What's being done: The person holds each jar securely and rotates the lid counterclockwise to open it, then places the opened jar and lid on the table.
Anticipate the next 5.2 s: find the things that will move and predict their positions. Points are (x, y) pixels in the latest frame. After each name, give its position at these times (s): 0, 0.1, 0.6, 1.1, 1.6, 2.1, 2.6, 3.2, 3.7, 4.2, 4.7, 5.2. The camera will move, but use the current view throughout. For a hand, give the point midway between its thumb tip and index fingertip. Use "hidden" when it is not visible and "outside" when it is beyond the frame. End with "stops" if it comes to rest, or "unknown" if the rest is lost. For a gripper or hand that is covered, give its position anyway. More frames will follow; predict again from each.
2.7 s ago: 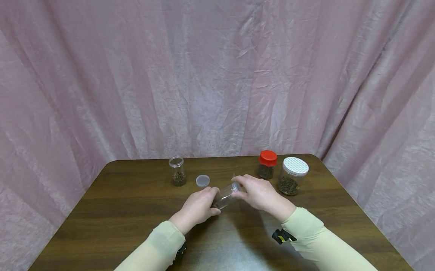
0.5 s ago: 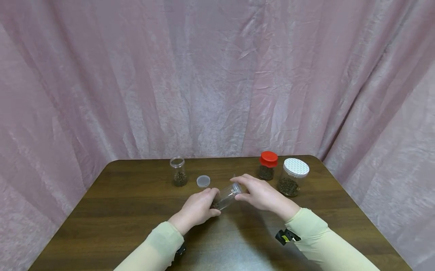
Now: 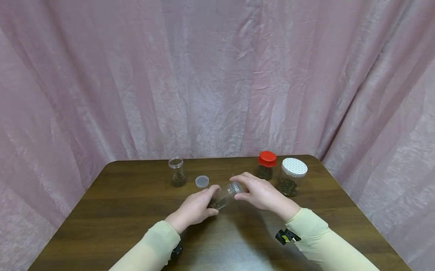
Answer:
small clear jar with herbs: (222, 197) (222, 196) (216, 193) (204, 192) (195, 190) (186, 191) (182, 191) (179, 191) (178, 190) stops
translucent plastic lid: (237, 187) (238, 187) (238, 187) (235, 186) (222, 191) (213, 195) (206, 196) (203, 199) stops
left hand: (217, 201) (217, 200) (211, 200) (202, 198) (193, 198) (185, 198) (182, 199) (179, 198) stops
right hand: (231, 188) (231, 187) (232, 188) (226, 186) (217, 192) (209, 196) (202, 199) (199, 202) (198, 203) stops

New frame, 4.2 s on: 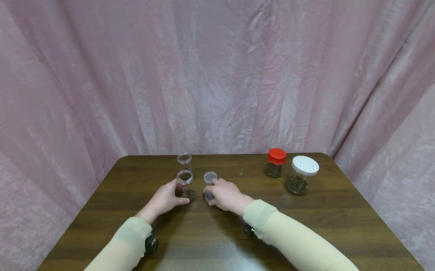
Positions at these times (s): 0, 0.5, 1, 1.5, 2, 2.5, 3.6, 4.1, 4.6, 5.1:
left hand: (186, 194) (185, 193) (184, 192) (182, 181) (187, 171) (205, 175) (233, 188) unknown
right hand: (205, 199) (204, 198) (203, 197) (202, 195) (211, 190) (229, 190) (254, 180) (265, 173) (271, 166) (271, 164)

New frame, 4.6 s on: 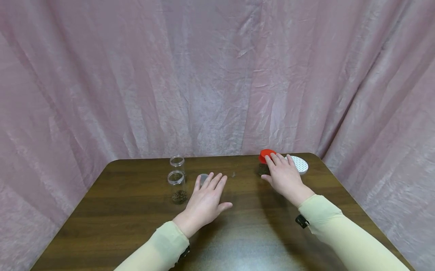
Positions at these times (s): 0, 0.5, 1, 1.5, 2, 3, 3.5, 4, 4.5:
herb jar with red lid: (265, 163) (265, 162) (264, 163) (258, 166) (249, 170) (239, 180) (234, 187) (229, 193) (226, 196)
left hand: (227, 189) (226, 190) (225, 190) (222, 192) (221, 192) (217, 193) (215, 192) (218, 194) (219, 196)
right hand: (262, 166) (262, 164) (261, 165) (256, 169) (248, 173) (239, 183) (235, 189) (232, 195) (230, 200)

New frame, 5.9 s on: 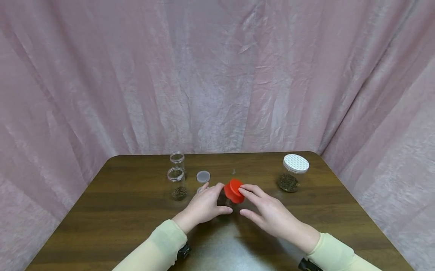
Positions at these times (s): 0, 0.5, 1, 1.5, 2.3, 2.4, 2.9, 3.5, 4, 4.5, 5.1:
herb jar with red lid: (230, 195) (225, 199) stops
left hand: (227, 200) (222, 202) (222, 204) stops
right hand: (237, 199) (231, 194) (228, 191) (224, 191) (223, 194) (223, 194) (226, 188) stops

